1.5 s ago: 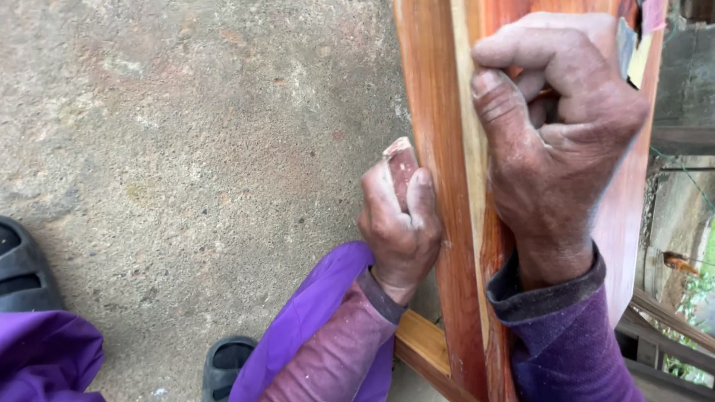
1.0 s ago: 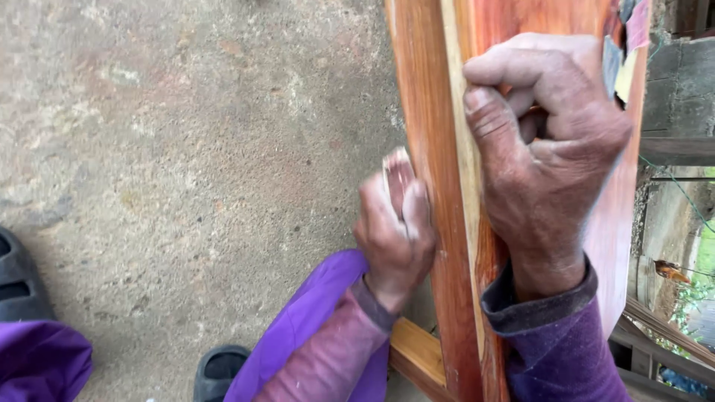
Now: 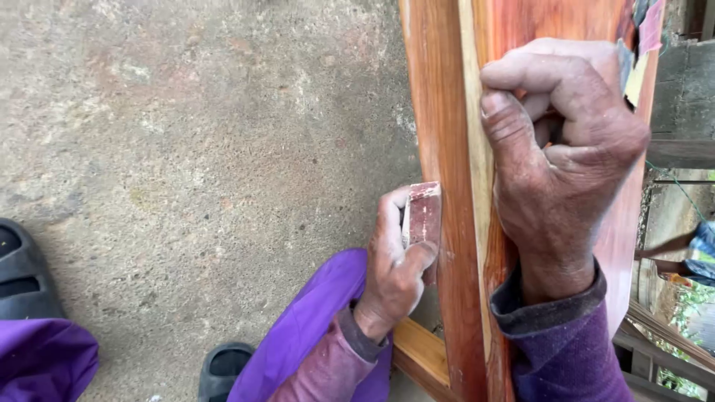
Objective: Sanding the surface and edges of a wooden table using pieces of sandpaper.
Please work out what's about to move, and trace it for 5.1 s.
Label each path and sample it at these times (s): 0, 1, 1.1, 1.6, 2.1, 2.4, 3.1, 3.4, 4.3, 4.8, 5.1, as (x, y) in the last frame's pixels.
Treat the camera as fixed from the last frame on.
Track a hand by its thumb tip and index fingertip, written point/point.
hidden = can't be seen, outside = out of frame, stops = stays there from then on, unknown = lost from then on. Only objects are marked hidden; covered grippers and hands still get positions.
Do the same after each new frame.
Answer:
folded reddish-brown sandpaper: (422, 221) (423, 228) (414, 218) (413, 200) (410, 188) (417, 199) (411, 188) (415, 191) (430, 216) stops
left hand: (424, 243)/(419, 190) (440, 253)/(427, 248) (430, 240)/(413, 244) (429, 223)/(412, 220) (428, 214)/(408, 222) (433, 221)/(416, 226) (430, 216)/(413, 226) (435, 218)/(415, 226) (446, 234)/(427, 232) stops
right hand: (491, 95)/(491, 89) (485, 86)/(494, 91) (487, 87)/(496, 91) (485, 92)/(489, 85) (478, 88)/(486, 90) (487, 78)/(491, 83) (489, 83)/(494, 85) (478, 85)/(488, 89) (489, 85)/(500, 76) (489, 69)/(500, 74) (489, 77)/(501, 70)

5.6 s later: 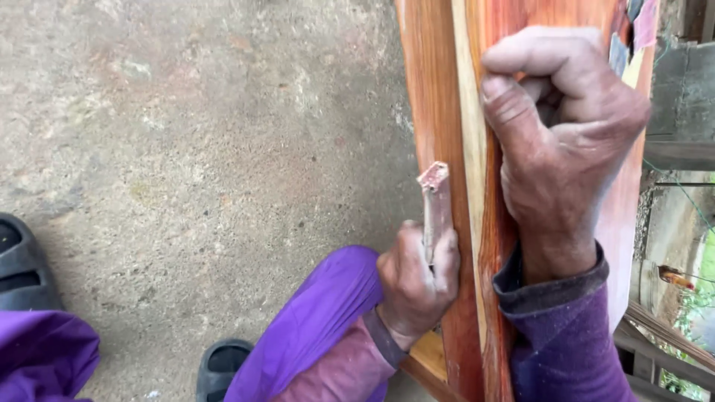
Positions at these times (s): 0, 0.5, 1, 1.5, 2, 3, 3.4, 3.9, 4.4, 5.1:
folded reddish-brown sandpaper: (437, 212) (428, 187) (429, 186) (422, 175) (397, 194) (409, 216) (435, 196) (419, 179) (422, 186) (416, 202)
left hand: (449, 232)/(431, 235) (439, 216)/(425, 221) (446, 214)/(427, 223) (438, 204)/(420, 208) (425, 226)/(405, 209) (438, 256)/(425, 230) (447, 244)/(422, 248) (436, 229)/(412, 243) (438, 230)/(426, 242) (436, 245)/(422, 235)
right hand: (490, 68)/(496, 74) (479, 74)/(493, 78) (487, 77)/(496, 78) (495, 96)/(494, 76) (485, 80)/(499, 80) (490, 90)/(506, 77) (486, 79)/(502, 82) (491, 88)/(498, 83) (480, 81)/(495, 68) (479, 74)/(491, 75)

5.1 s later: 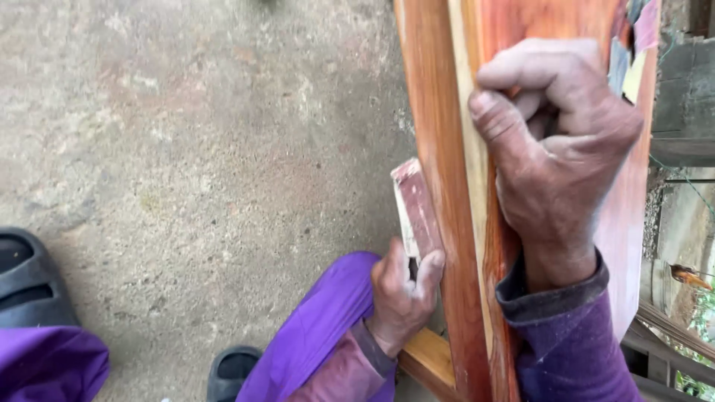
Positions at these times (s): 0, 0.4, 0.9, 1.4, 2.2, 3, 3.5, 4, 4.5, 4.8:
folded reddish-brown sandpaper: (418, 210) (409, 194) (417, 214) (420, 205) (411, 179) (401, 189) (413, 203) (407, 204) (411, 199) (413, 205)
left hand: (439, 252)/(425, 242) (429, 237)/(408, 250) (436, 257)/(420, 254) (435, 249)/(416, 256) (434, 225)/(413, 229) (427, 232)/(409, 246) (434, 245)/(415, 251) (433, 246)/(414, 247) (435, 246)/(417, 251) (437, 250)/(417, 254)
right hand: (477, 89)/(489, 89) (471, 92)/(490, 94) (474, 103)/(491, 90) (475, 95)/(496, 94) (481, 83)/(497, 88) (478, 95)/(491, 91) (475, 95)/(494, 94) (475, 100)/(488, 97) (480, 91)/(491, 86) (475, 92)/(493, 85)

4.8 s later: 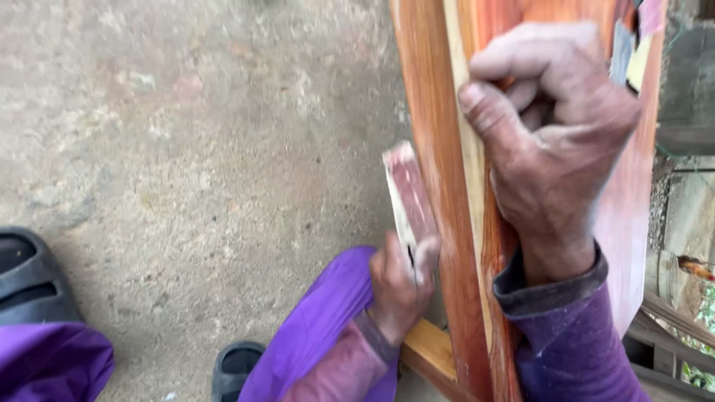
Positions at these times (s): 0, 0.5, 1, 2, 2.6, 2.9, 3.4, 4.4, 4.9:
folded reddish-brown sandpaper: (410, 195) (418, 183) (418, 193) (405, 191) (403, 186) (408, 184) (392, 197) (414, 194) (415, 206)
left hand: (435, 241)/(415, 245) (437, 229)/(413, 235) (438, 237)/(415, 242) (433, 234)/(417, 240) (433, 230)/(416, 240) (436, 231)/(415, 240) (416, 237)/(408, 234) (432, 236)/(417, 245) (441, 246)/(423, 247)

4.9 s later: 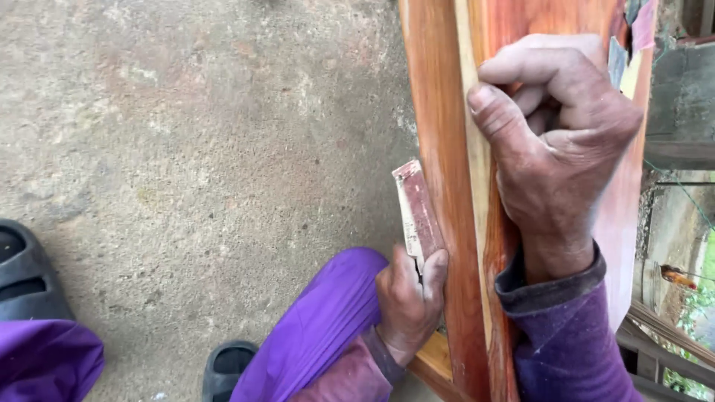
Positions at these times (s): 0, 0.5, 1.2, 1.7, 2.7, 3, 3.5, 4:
folded reddish-brown sandpaper: (418, 211) (421, 188) (428, 197) (360, 171) (415, 203) (418, 207) (413, 202) (412, 192)
left hand: (443, 251)/(424, 251) (441, 239)/(427, 249) (443, 238)/(426, 249) (388, 211)/(380, 213) (436, 238)/(415, 245) (438, 243)/(420, 249) (432, 234)/(417, 243) (436, 238)/(415, 243)
right hand: (476, 85)/(493, 74) (470, 71)/(488, 76) (471, 87)/(490, 76) (483, 85)/(501, 87) (476, 98)/(497, 85) (473, 93)/(490, 83) (470, 94)/(484, 91) (474, 86)/(491, 82)

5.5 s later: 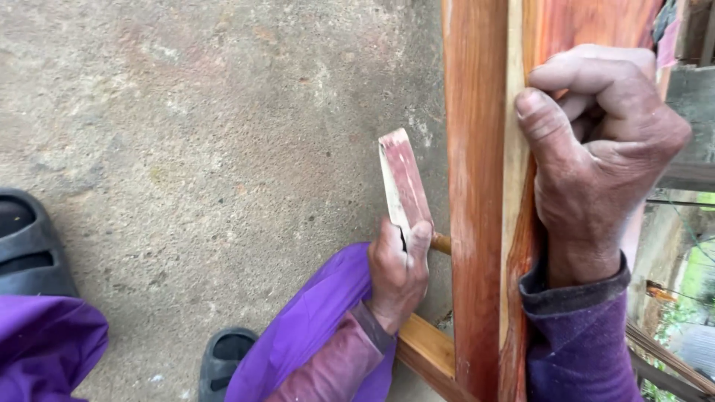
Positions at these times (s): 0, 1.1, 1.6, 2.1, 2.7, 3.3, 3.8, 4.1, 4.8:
folded reddish-brown sandpaper: (404, 183) (438, 201) (432, 200) (433, 187) (434, 181) (437, 192) (447, 211) (441, 199) (433, 195)
left hand: (423, 221)/(411, 221) (450, 237)/(431, 241) (456, 231)/(432, 237) (456, 240)/(433, 247) (459, 244)/(439, 243) (452, 235)/(431, 239) (458, 241)/(436, 243) (461, 238)/(439, 240) (447, 233)/(440, 232)
right hand: (525, 95)/(541, 90) (515, 90)/(534, 93) (520, 99)/(535, 94) (522, 76)/(542, 83) (524, 87)/(546, 83) (523, 103)/(544, 91) (519, 94)/(542, 85) stops

